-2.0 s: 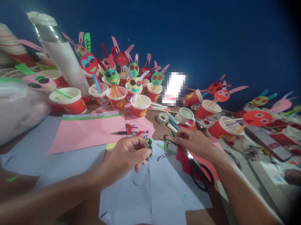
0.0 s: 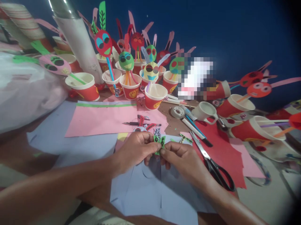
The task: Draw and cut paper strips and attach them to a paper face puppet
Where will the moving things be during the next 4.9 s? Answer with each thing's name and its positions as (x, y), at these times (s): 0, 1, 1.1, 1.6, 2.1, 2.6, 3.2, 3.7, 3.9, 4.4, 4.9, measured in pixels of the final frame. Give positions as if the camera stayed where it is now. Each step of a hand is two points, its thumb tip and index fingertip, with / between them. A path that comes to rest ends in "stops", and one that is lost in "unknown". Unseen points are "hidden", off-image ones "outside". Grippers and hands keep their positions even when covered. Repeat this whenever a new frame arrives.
green paper strip with black pattern: (157, 145) (156, 146) (157, 145) (156, 144) (157, 145) (157, 145) (160, 140) (159, 142) stops
green paper strip with black pattern: (163, 142) (163, 143) (163, 143) (163, 142) (162, 143) (162, 143) (168, 140) (165, 142) (163, 144) (163, 143) (208, 116)
left hand: (162, 145)/(156, 150) (160, 145)/(155, 150) (160, 145)/(155, 150) (161, 144)/(155, 149) (160, 144)/(153, 149) (160, 145)/(154, 150) (159, 137)/(158, 145) (160, 144)/(156, 151) (160, 149)/(157, 153) stops
right hand: (160, 150)/(163, 161) (160, 152)/(165, 164) (160, 152)/(165, 164) (160, 151)/(164, 162) (163, 146)/(164, 163) (162, 148)/(163, 166) (162, 148)/(169, 159) (160, 151)/(168, 162) (159, 153)/(167, 165) (159, 152)/(166, 164) (202, 125)/(203, 136)

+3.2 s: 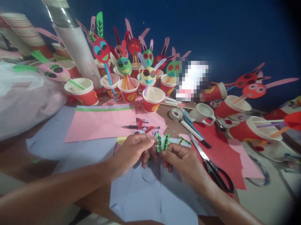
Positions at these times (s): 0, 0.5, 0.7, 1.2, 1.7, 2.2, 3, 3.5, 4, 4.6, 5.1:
green paper strip with black pattern: (159, 143) (158, 145) (156, 147) (156, 145) (157, 146) (163, 158) (149, 153) stops
green paper strip with black pattern: (166, 142) (163, 145) (162, 147) (161, 146) (204, 119) (188, 128) (163, 155) (159, 155) (156, 150) (130, 120) (127, 119)
left hand: (157, 140)/(157, 148) (159, 147)/(155, 154) (158, 152)/(156, 156) (158, 151)/(155, 155) (159, 153)/(155, 159) (156, 147)/(154, 154) (143, 148)/(142, 148) (147, 147)/(150, 147) (155, 155)/(150, 160) (131, 122)/(129, 129) (127, 119)/(125, 125)
right hand: (160, 151)/(167, 162) (159, 154)/(167, 165) (157, 156)/(166, 168) (158, 155)/(165, 167) (199, 128)/(200, 139) (187, 136)/(192, 147) (171, 164)/(179, 175) (167, 164)/(175, 175) (158, 160)/(165, 171) (159, 155)/(158, 156) (160, 156)/(154, 156)

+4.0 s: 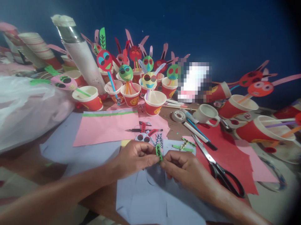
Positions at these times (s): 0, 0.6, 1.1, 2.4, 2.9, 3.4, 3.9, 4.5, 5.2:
green paper strip with black pattern: (159, 153) (133, 124) (130, 123) (145, 137) (147, 144) (145, 144) (144, 139) (145, 147) (146, 151)
green paper strip with black dots: hidden hidden hidden (188, 145) (181, 142) (148, 141) (150, 140) (151, 147) (151, 150)
left hand: (158, 158)/(154, 163) (134, 127)/(132, 133) (130, 123)/(128, 129) (145, 136)/(143, 142) (149, 145)/(142, 149) (149, 146)/(146, 151) (150, 143)/(146, 150) (149, 148)/(146, 154) (150, 151)/(147, 157)
right hand: (162, 163)/(169, 174) (163, 158)/(162, 159) (164, 159)/(158, 159) (194, 145)/(193, 145) (182, 144)/(185, 148) (150, 148)/(155, 154) (151, 147)/(155, 153) (152, 146)/(156, 154) (152, 148)/(156, 155)

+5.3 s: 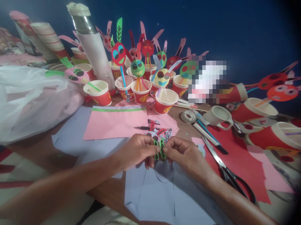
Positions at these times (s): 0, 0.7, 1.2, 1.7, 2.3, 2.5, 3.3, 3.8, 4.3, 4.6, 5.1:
green paper strip with black pattern: (156, 149) (156, 147) (156, 145) (157, 144) (157, 142) (157, 142) (155, 139) stops
green paper strip with black dots: (162, 149) (161, 147) (161, 144) (163, 143) (164, 142) (164, 141) (160, 141) (161, 141) stops
left hand: (161, 149)/(157, 155) (159, 146)/(156, 153) (158, 144)/(156, 152) (159, 141)/(156, 152) (160, 146)/(155, 153) (160, 146)/(155, 153) (158, 144)/(152, 150) (159, 144)/(156, 150) stops
right hand: (163, 147)/(167, 154) (162, 146)/(168, 156) (159, 153)/(165, 166) (161, 153)/(166, 163) (160, 151)/(168, 162) (160, 151)/(167, 162) (165, 144)/(165, 160) (159, 150)/(164, 163) (161, 152)/(166, 161) stops

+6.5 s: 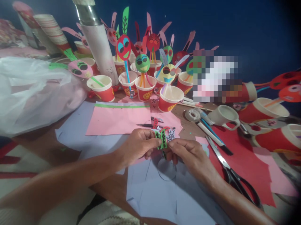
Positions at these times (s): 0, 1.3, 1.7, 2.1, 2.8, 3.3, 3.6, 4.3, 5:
green paper strip with black pattern: (159, 139) (160, 139) (169, 133) (162, 140) (160, 141) (159, 138) (154, 133) (155, 134) (157, 136)
green paper strip with black dots: (164, 139) (166, 138) (176, 131) (168, 137) (166, 138) (165, 138) (161, 133) (160, 135) (163, 138)
left hand: (163, 141)/(157, 146) (164, 141)/(159, 148) (162, 133)/(159, 143) (163, 135)/(159, 146) (159, 133)/(158, 148) (164, 144)/(159, 149) (160, 136)/(154, 141) (160, 138)/(155, 142) (161, 141)/(158, 146)
right hand: (169, 142)/(169, 159) (163, 148)/(169, 160) (171, 140)/(176, 153) (164, 147)/(170, 158) (162, 147)/(168, 159) (162, 147)/(168, 159) (173, 134)/(170, 148) (178, 130)/(177, 142) (160, 148)/(166, 158)

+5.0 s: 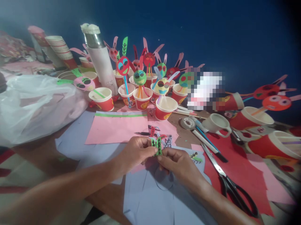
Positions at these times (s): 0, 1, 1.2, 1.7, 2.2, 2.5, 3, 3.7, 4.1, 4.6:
green paper strip with black pattern: (154, 144) (158, 146) (155, 145) (153, 145) (154, 144) (156, 141) (155, 144) (159, 151) (156, 146) hidden
green paper strip with black dots: (159, 146) (163, 144) (161, 146) (160, 147) (162, 146) (182, 134) (190, 133) (188, 134) stops
green paper strip with black markings: (180, 164) (180, 164) (180, 164) (180, 164) (180, 164) (180, 164) (180, 164) (168, 161) (161, 159) (167, 151)
left hand: (157, 149)/(154, 154) (158, 144)/(154, 153) (159, 149)/(157, 153) (157, 149)/(156, 152) (156, 146)/(153, 151) (155, 139)/(155, 145) (156, 140)/(155, 146) (160, 147)/(154, 155) (162, 149)/(155, 158) (160, 145)/(159, 155)
right hand: (156, 156)/(162, 166) (160, 154)/(166, 163) (160, 156)/(166, 165) (158, 156)/(164, 164) (160, 155)/(166, 161) (180, 142)/(185, 150) (191, 140)/(194, 148) (175, 159)/(169, 159) (170, 162)/(166, 160) (179, 159)/(172, 159)

